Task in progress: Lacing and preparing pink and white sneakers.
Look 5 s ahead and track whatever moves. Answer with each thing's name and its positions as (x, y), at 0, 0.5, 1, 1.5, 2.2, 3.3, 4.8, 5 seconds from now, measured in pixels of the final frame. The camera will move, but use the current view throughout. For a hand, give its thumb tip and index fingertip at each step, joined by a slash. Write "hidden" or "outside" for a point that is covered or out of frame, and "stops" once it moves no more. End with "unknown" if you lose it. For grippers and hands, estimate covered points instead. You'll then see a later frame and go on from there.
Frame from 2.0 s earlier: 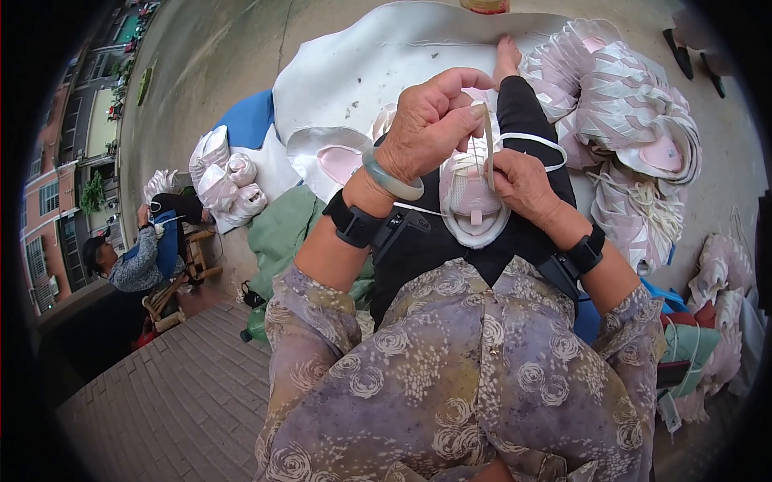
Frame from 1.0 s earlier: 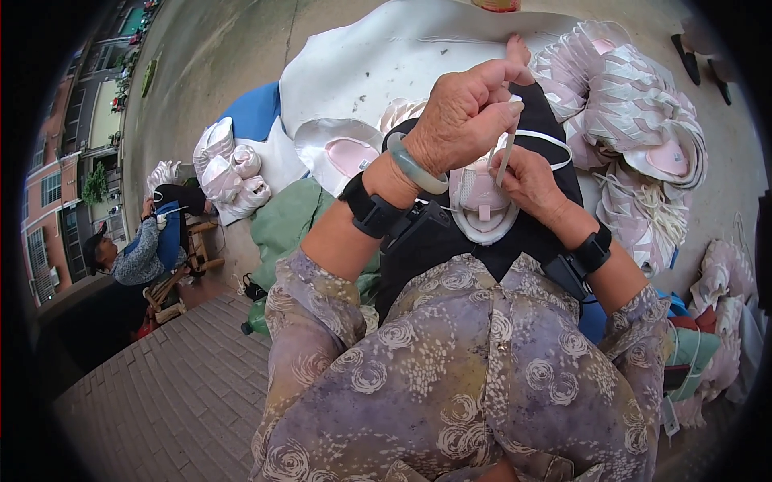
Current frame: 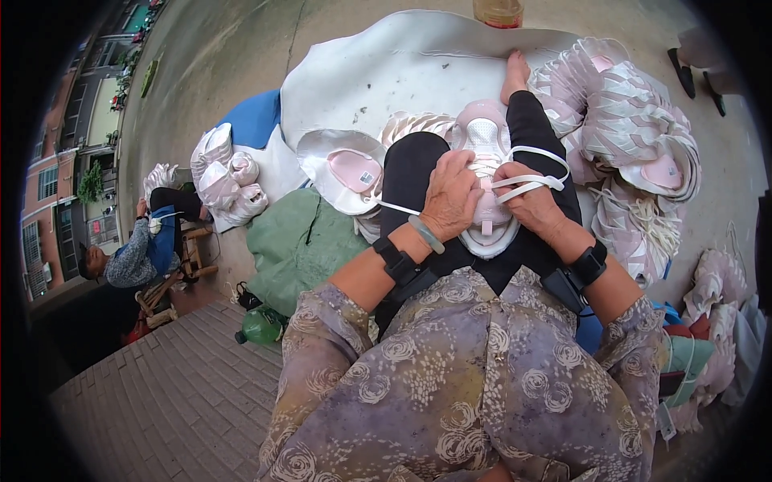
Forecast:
left hand: (479, 191)/(473, 186) (318, 205)/(319, 197) (395, 196)/(397, 178) (453, 194)/(464, 177) (455, 194)/(467, 180) (474, 199)/(473, 191) (417, 195)/(412, 199) (417, 200)/(411, 205)
right hand: (498, 188)/(500, 183) (575, 159)/(552, 162) (614, 235)/(616, 230) (516, 178)/(511, 166) (506, 189)/(502, 177) (505, 197)/(510, 188) (522, 201)/(526, 197) (528, 199)/(534, 199)

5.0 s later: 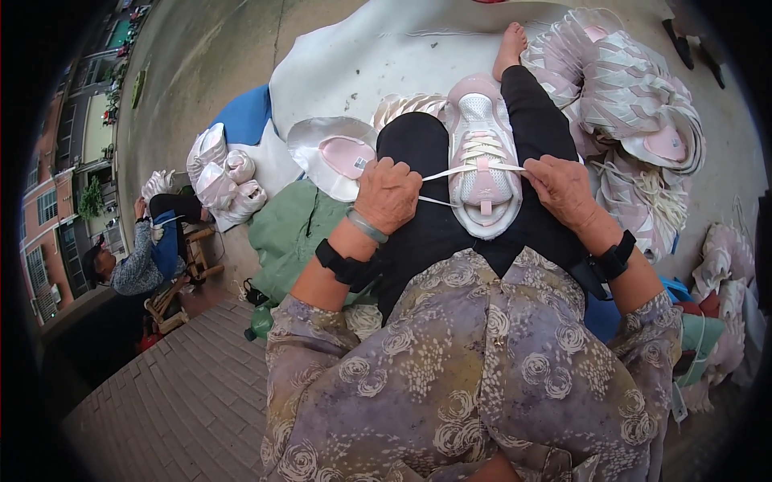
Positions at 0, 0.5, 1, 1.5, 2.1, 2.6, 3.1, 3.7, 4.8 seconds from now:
white flat shoelace: (481, 160) (481, 160) (482, 158) (482, 161) (484, 158) (484, 154) (481, 155) (483, 153) (490, 141)
left hand: (413, 184)/(407, 190) (428, 185)/(424, 179) (445, 180)/(446, 174) (301, 211)/(300, 210) (445, 178)/(447, 195) (437, 150)/(446, 164) (443, 156)/(450, 164) (454, 152)/(458, 155) (456, 156)/(460, 140)
right hand: (529, 176)/(534, 176) (533, 176)/(534, 173) (596, 177)/(593, 167) (692, 209)/(693, 201) (537, 177)/(531, 182) (526, 160)/(525, 160) (517, 163)/(519, 167) (496, 178)/(504, 189) (482, 173)/(476, 165)

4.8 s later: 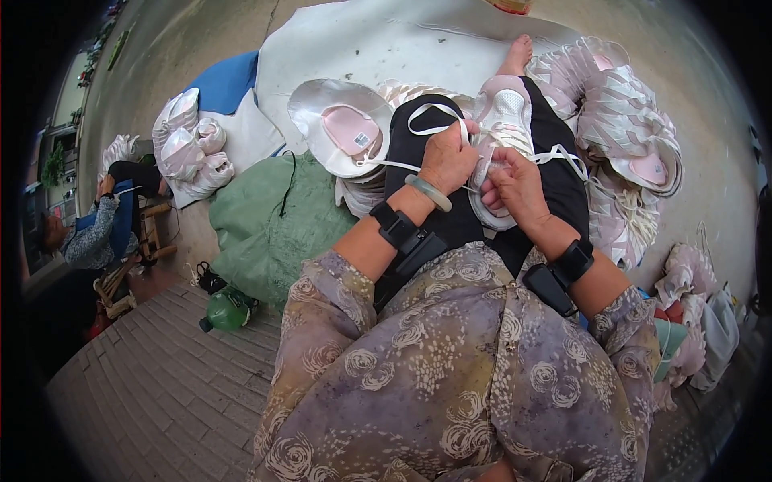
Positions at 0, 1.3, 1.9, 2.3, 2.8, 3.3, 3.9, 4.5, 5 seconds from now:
white flat shoelace: (505, 140) (508, 133) (504, 125) (501, 123) (505, 139) (500, 140) (501, 141) (497, 140) (518, 140)
left hand: (469, 149)/(474, 134) (480, 134)/(480, 139) (476, 123)/(476, 128) (486, 149)/(479, 135) (473, 134)/(468, 138) (448, 124)/(446, 124) (440, 116)/(444, 110) (460, 145)/(462, 139) (513, 153)/(507, 150)
right hand: (493, 169)/(486, 161) (492, 153)/(495, 151) (492, 146)/(497, 145) (493, 146)/(496, 145) (582, 192)/(586, 192) (589, 196)/(588, 182) (542, 187)/(543, 177) (604, 230)/(604, 228) (517, 177)/(530, 153)

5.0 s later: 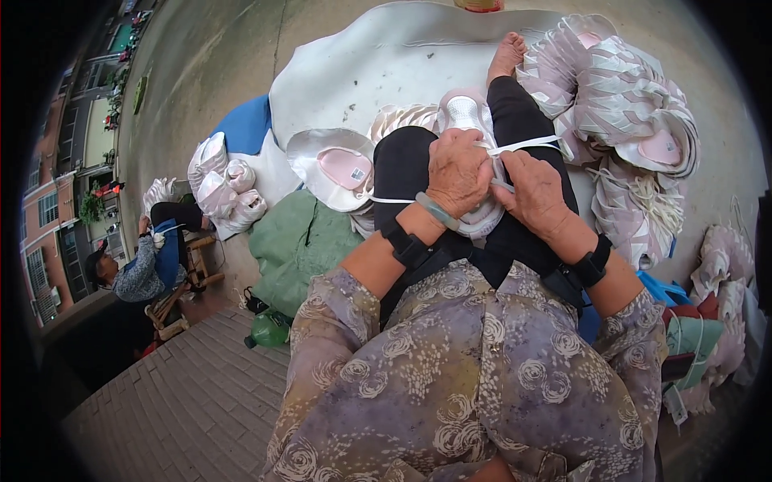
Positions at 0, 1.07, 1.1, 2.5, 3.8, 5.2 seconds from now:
white flat shoelace: (492, 151) (498, 157) (499, 158) (476, 162) (477, 171) (476, 163)
left hand: (489, 164)/(484, 162) (485, 170)/(485, 163) (484, 170)/(484, 164) (443, 184)/(440, 157) (445, 192)/(438, 183) (352, 198)/(358, 186)
right hand: (498, 187)/(505, 162) (505, 190)/(504, 172) (505, 191)/(504, 173) (513, 193)/(511, 177) (533, 192)/(533, 179) (648, 160)/(644, 144)

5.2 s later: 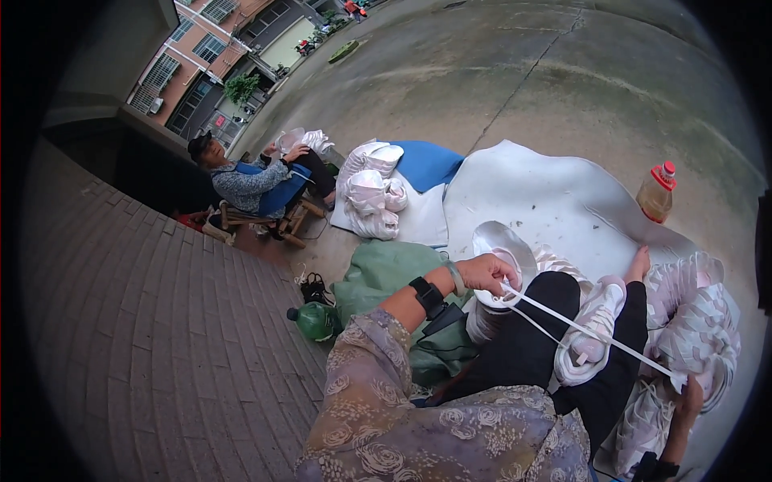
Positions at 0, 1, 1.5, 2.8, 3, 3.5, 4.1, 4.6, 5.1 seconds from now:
white flat shoelace: (591, 330) (583, 326) (576, 325) (593, 328) (598, 328) stops
left hand: (507, 296)/(515, 291) (574, 316)/(568, 317) (566, 310)/(563, 319) (572, 312)/(572, 313) (576, 319)/(574, 321) (580, 320)/(582, 318) (576, 328)/(577, 325) (581, 329)/(579, 323) (583, 320)/(580, 325)
right hand: (688, 387)/(693, 374) (624, 339)/(614, 342) (612, 342)/(609, 341) (618, 348)/(615, 363) (591, 343)/(586, 355) (581, 341)/(579, 349) stops

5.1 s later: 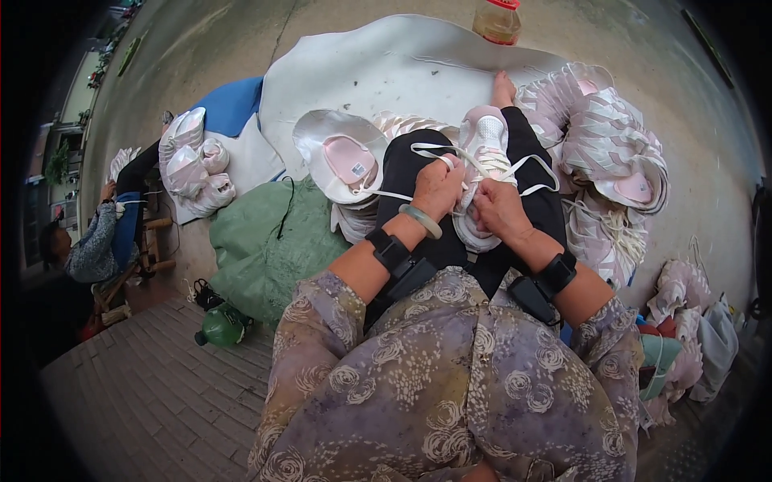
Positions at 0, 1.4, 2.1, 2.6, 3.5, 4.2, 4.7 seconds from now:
pink and white sneaker upper: (341, 154) (341, 154) (341, 154) (341, 154) (330, 149) (383, 151) (395, 164)
left hand: (464, 171)/(462, 177) (498, 196)/(502, 197) (402, 214)/(398, 221) (322, 182)/(319, 201) (300, 172)/(294, 179) (351, 178)/(336, 151) (388, 233)/(350, 189)
right hand: (477, 196)/(476, 204) (512, 199)/(507, 190) (546, 198)/(537, 191) (560, 184)/(562, 180) (567, 207)/(566, 206) (549, 205)/(549, 206) (543, 204)/(543, 203)

